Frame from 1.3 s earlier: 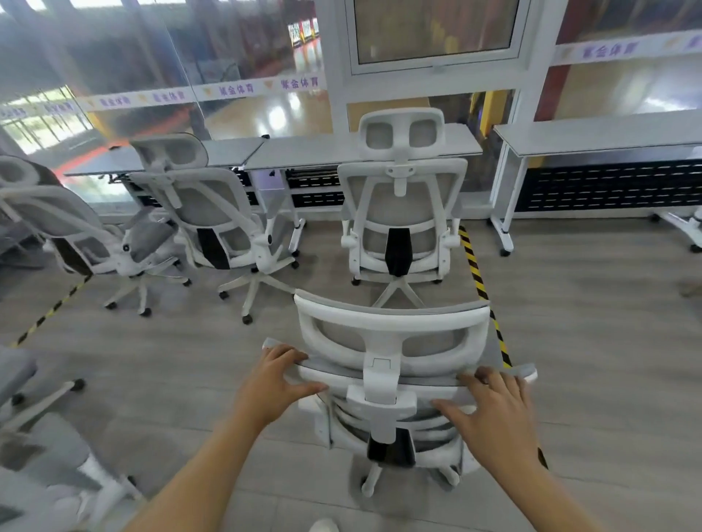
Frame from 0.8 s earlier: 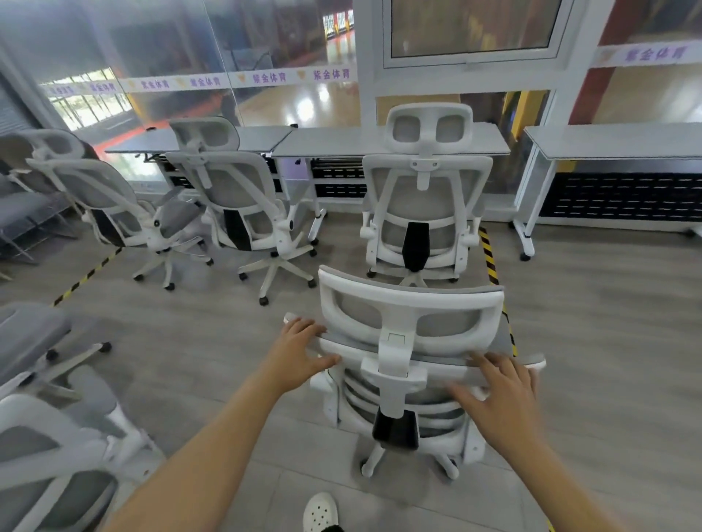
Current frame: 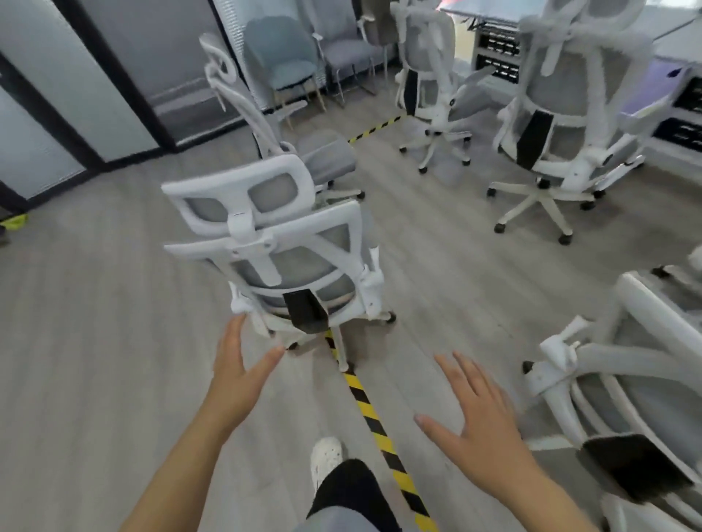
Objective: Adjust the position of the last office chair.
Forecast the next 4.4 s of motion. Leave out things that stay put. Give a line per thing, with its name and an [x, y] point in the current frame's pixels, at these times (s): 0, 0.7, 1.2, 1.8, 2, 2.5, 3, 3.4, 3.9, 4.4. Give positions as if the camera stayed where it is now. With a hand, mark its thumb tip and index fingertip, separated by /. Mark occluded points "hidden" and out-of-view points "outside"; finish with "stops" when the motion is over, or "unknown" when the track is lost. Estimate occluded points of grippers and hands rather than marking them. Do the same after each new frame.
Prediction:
white mesh office chair: [294, 261] [300, 267] [304, 249] [336, 212] [356, 199] [392, 176] [400, 183] [395, 169] [399, 167] [399, 165]
left hand: [280, 344]/[246, 308] [218, 249]/[215, 234] [237, 216]/[237, 200] [283, 163]/[288, 147] [302, 147]/[309, 133] [336, 110]/[347, 109] [342, 111]/[353, 109] [335, 80]/[352, 77] [334, 99]/[356, 101] [331, 97]/[351, 101]
right hand: [420, 409]/[439, 351] [289, 231]/[297, 205] [305, 202]/[312, 196] [338, 167]/[344, 161] [349, 156]/[357, 150] [363, 132]/[382, 124] [371, 112]/[389, 125] [392, 67]/[413, 65] [359, 54]/[378, 41] [353, 51]/[360, 63]

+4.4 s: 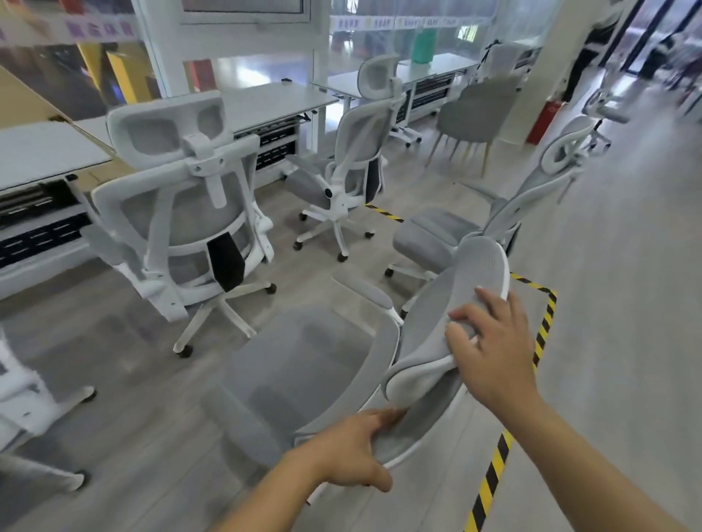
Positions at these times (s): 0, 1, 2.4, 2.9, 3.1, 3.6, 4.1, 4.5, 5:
white mesh office chair: [367, 373] [376, 349] [354, 438] stops
left hand: [393, 487]/[410, 407] [402, 419]/[418, 363] unknown
right hand: [453, 327]/[446, 324] [444, 311]/[460, 286] unknown

